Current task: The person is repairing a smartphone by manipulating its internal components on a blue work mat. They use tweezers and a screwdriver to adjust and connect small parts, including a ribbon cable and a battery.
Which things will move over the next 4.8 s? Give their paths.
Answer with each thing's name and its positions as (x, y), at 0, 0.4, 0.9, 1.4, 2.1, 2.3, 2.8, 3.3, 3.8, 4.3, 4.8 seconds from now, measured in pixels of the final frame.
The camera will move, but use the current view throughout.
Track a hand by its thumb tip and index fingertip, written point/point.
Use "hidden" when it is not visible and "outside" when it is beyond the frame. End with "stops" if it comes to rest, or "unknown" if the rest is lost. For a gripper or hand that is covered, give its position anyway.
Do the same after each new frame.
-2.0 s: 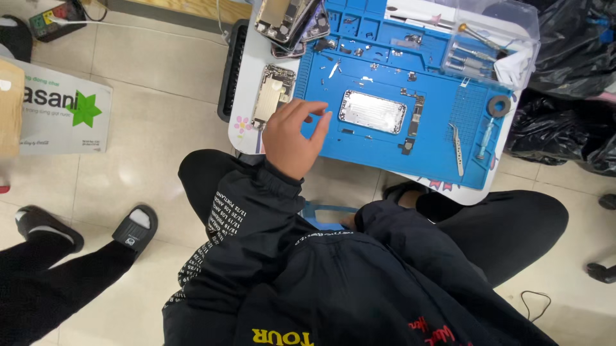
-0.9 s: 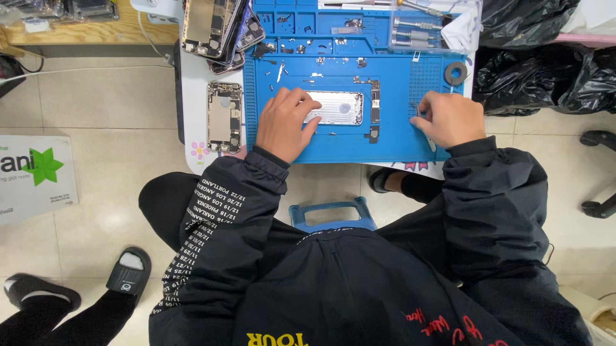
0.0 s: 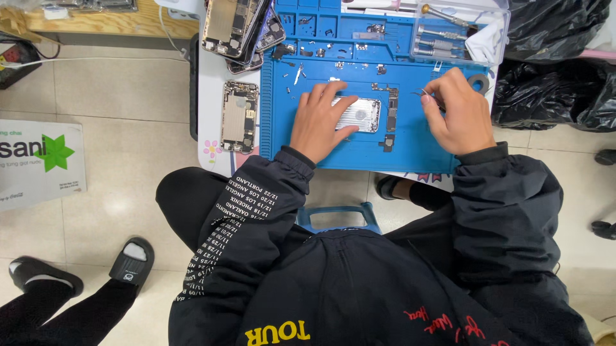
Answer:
silver phone housing: (348, 114) (348, 114) (350, 110) (331, 83) (341, 109) stops
curved metal tweezers: (436, 102) (426, 103) (423, 103) (389, 107) (387, 94) (386, 96) (379, 101) (387, 86) (398, 83) (392, 88) (391, 90)
left hand: (353, 126)/(354, 101) (352, 130)/(354, 99) (352, 112)/(349, 102) (330, 84)/(321, 76) (325, 94)/(320, 84) (325, 96)/(324, 90) (316, 94)/(322, 95) (315, 70)/(312, 70) (311, 43)/(306, 44) (302, 39)/(302, 45) (293, 43)/(301, 56)
right hand: (426, 95)/(425, 95) (417, 97)/(416, 100) (415, 97)/(414, 101) (369, 110)/(369, 104) (374, 98)/(368, 91) (373, 99)/(369, 91) (372, 99)/(370, 91) (373, 90)/(377, 80) (392, 82)/(386, 75) (387, 86)/(381, 81) (384, 87)/(380, 83)

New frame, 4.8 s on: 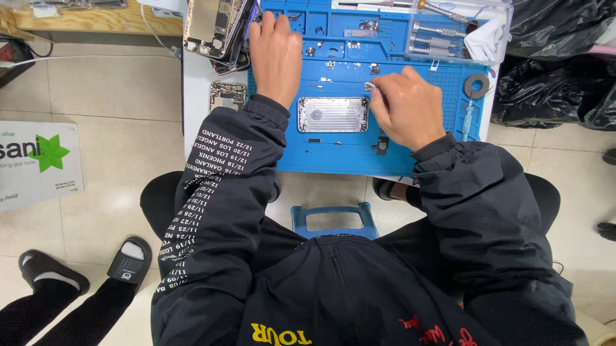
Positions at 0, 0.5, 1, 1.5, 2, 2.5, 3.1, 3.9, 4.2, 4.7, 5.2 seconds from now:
curved metal tweezers: (382, 92) (381, 91) (382, 92) (394, 88) (384, 104) (391, 104) (396, 109) (386, 113) (376, 118) stops
tiny dark phone component: hidden hidden hidden hidden (351, 107) (363, 104) (363, 104) (363, 113) (355, 120) hidden hidden
left hand: (281, 42)/(289, 56) (287, 44)/(290, 43) (284, 43)/(291, 45) (333, 49)/(331, 59) (346, 110)/(352, 114) (360, 109)/(362, 103) (358, 107)/(365, 109) (361, 113)/(366, 109) (348, 124)/(351, 121) (347, 131)/(349, 132) (347, 138)/(348, 132)
right hand: (375, 89)/(371, 85) (377, 89)/(373, 84) (377, 90)/(373, 88) (376, 85)/(373, 73) (359, 106)/(354, 105) (367, 100)/(365, 106) (364, 110)/(363, 109) (367, 114)/(366, 111) (365, 123)/(371, 123) stops

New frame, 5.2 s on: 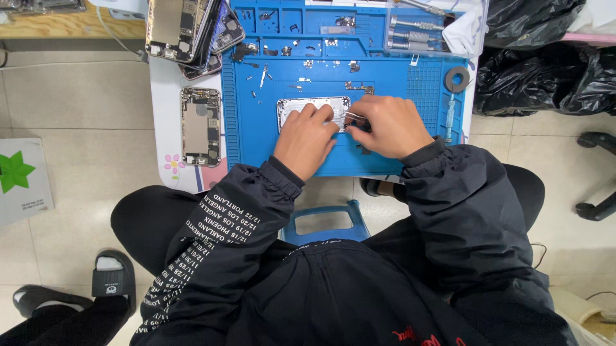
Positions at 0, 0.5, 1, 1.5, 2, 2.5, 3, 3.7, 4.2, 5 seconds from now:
curved metal tweezers: (361, 118) (369, 100) (373, 115) (364, 118) stops
right hand: (352, 125)/(356, 122) (368, 111)/(363, 100) (372, 119)/(364, 114) (367, 120)/(364, 117) (359, 114)/(354, 111) (362, 111)/(356, 113) (361, 111)/(356, 112) (359, 113)/(355, 114) (359, 110)/(354, 112) (362, 109)/(360, 111)

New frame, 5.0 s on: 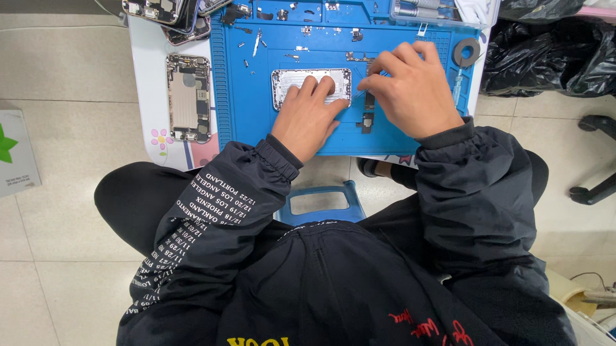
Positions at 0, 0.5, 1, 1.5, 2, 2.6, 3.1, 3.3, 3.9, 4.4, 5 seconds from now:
curved metal tweezers: (365, 90) (365, 89) (365, 90) (364, 92) (364, 93) (364, 97) (368, 91) (382, 84) (382, 82) (388, 74) (427, 36)
left hand: (335, 123)/(342, 105) (336, 122)/(343, 103) (336, 128)/(343, 105) (335, 127)/(342, 104) (337, 131)/(343, 104) (338, 126)/(342, 105) (337, 127)/(342, 105) (338, 126)/(342, 102) (340, 127)/(343, 101) (344, 121)/(341, 98) (284, 12)/(280, 4)
right hand: (365, 83)/(362, 84) (366, 83)/(362, 84) (371, 88)/(370, 91) (371, 88)/(370, 94) (371, 90)/(370, 95) (372, 95)/(369, 98) (378, 94)/(372, 94) (384, 85)/(375, 79) (385, 82)/(375, 76) (395, 72)/(386, 67) (428, 40)/(426, 31)

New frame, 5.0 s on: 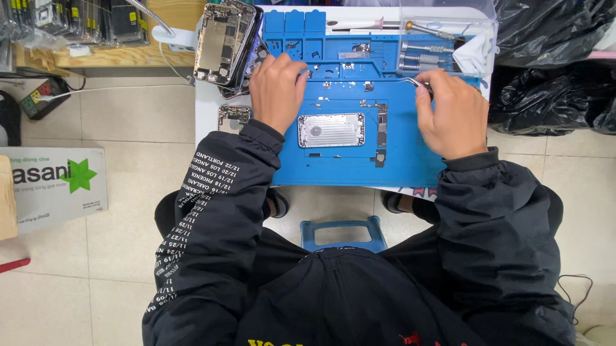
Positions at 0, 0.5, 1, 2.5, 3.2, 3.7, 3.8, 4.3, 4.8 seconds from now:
curved metal tweezers: (422, 86) (412, 89) (408, 92) (383, 115) (384, 116) (382, 117) (384, 116) (379, 122) (378, 126)
small shiny metal phone part: (306, 73) (306, 73) (306, 73) (353, 131) (357, 136) stops
left hand: (307, 72)/(304, 66) (309, 75)/(306, 68) (309, 76)/(302, 71) (352, 135)/(356, 126) (358, 140)/(358, 133) (355, 140)/(357, 132) (355, 140)/(356, 133) (354, 138)/(354, 141) (354, 138)/(353, 140)
right hand: (422, 89)/(421, 82) (414, 92)/(413, 86) (409, 95)/(409, 88) (372, 117)/(364, 116) (373, 118)/(366, 117) (374, 119)/(367, 117) (375, 118)/(369, 117) (373, 123)/(372, 121) (370, 129)/(371, 124)

